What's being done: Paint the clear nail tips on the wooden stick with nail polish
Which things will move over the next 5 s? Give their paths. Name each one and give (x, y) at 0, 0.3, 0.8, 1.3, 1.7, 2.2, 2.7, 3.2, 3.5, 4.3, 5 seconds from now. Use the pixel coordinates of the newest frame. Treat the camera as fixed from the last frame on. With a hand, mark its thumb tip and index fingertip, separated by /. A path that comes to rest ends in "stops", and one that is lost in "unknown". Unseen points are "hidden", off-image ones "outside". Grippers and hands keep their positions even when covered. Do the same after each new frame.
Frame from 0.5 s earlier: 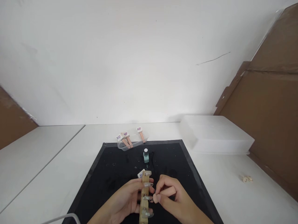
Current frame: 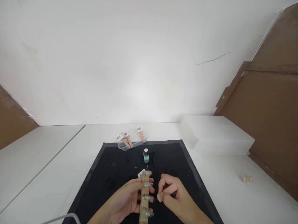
wooden stick with clear nail tips: (145, 198) (145, 198) (145, 198) (145, 198) (145, 198) (145, 198) (145, 198) (145, 198) (145, 199) (145, 198) (146, 205)
left hand: (146, 184)/(152, 179) (147, 183)/(153, 180) (147, 183)/(153, 180) (147, 183)/(153, 180) (147, 183)/(153, 180) (147, 182)/(153, 179) (148, 183)/(153, 180) (148, 184)/(154, 181) (147, 184)/(153, 180) (147, 187)/(153, 182) (149, 193)/(157, 190)
right hand: (164, 196)/(162, 199) (158, 196)/(159, 199) (162, 195)/(162, 198) (159, 196)/(160, 198) (157, 194)/(158, 198) (159, 193)/(161, 196) (160, 193)/(161, 195) (156, 193)/(158, 195) (164, 193)/(163, 196) (163, 188)/(166, 194) (160, 184)/(164, 193)

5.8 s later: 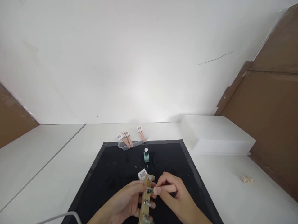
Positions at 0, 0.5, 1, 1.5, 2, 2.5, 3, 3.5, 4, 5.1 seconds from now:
pink nail polish brush cap: (165, 189) (165, 189) (165, 190) (168, 189) (165, 189) (168, 186) (167, 186) (167, 185) (169, 183) (163, 184)
right hand: (156, 187)/(158, 194) (157, 187)/(157, 192) (157, 188)/(158, 193) (161, 188)/(162, 194) (157, 187)/(159, 193) (162, 186)/(163, 191) (159, 183)/(161, 190) (160, 183)/(163, 188) (161, 177)/(165, 185) (156, 180)/(157, 186)

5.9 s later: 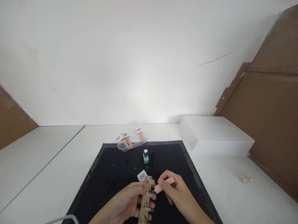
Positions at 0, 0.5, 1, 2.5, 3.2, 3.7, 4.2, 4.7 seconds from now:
pink nail polish brush cap: (164, 184) (166, 184) (167, 185) (164, 190) (168, 187) (166, 188) (163, 190) (163, 189)
right hand: (158, 178)/(160, 186) (159, 177)/(164, 186) (160, 177)/(164, 186) (158, 191)/(157, 197) (162, 188)/(162, 195) (160, 189)/(159, 194) (157, 192)/(154, 193) (156, 189)/(154, 193)

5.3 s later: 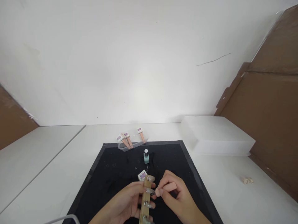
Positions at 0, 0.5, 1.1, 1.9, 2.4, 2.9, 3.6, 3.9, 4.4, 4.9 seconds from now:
pink nail polish brush cap: (166, 189) (167, 188) (169, 188) (165, 193) (164, 194) (166, 195) (168, 195) (168, 195) (167, 196) (164, 199)
right hand: (158, 188)/(159, 195) (161, 188)/(162, 196) (163, 187)/(164, 197) (159, 189)/(161, 196) (159, 191)/(160, 198) (160, 194)/(162, 199) (160, 194)/(164, 199) (160, 194)/(163, 198) (159, 196)/(162, 201) (158, 202)/(157, 206)

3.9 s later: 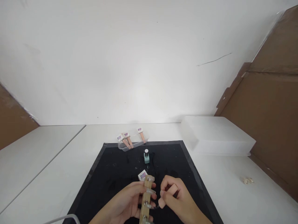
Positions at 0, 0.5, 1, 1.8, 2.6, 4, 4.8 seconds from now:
pink nail polish brush cap: (168, 195) (167, 196) (164, 199) (167, 199) (165, 197) (164, 204) (166, 205)
right hand: (160, 194)/(164, 198) (160, 196)/(162, 201) (158, 202)/(157, 207) (165, 204)/(162, 210) (159, 194)/(160, 198) (160, 203)/(162, 209) (162, 205)/(164, 206)

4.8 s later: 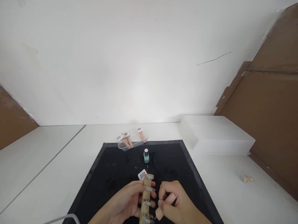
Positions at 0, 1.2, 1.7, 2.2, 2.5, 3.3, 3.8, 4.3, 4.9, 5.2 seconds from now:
wooden stick with clear nail tips: (146, 202) (146, 201) (146, 196) (146, 195) (147, 196) (147, 196) (147, 196) (146, 196) (145, 195) (144, 190)
pink nail polish brush cap: (166, 205) (166, 205) (168, 201) (168, 203) (167, 203) (171, 204) (171, 204) stops
left hand: (148, 187)/(154, 184) (148, 186)/(154, 183) (148, 184)/(153, 179) (147, 182)/(152, 178) (148, 184)/(153, 181) (149, 183)/(153, 181) (148, 183)/(153, 179) (147, 183)/(153, 178) (147, 185)/(153, 179) (145, 180)/(153, 180)
right hand: (162, 205)/(164, 206) (163, 203)/(165, 207) (162, 200)/(165, 204) (161, 207)/(165, 210) (159, 207)/(164, 208) (169, 209)/(171, 215) (171, 211)/(172, 215) (171, 210)/(171, 213) (166, 206)/(169, 210) (166, 205)/(169, 208)

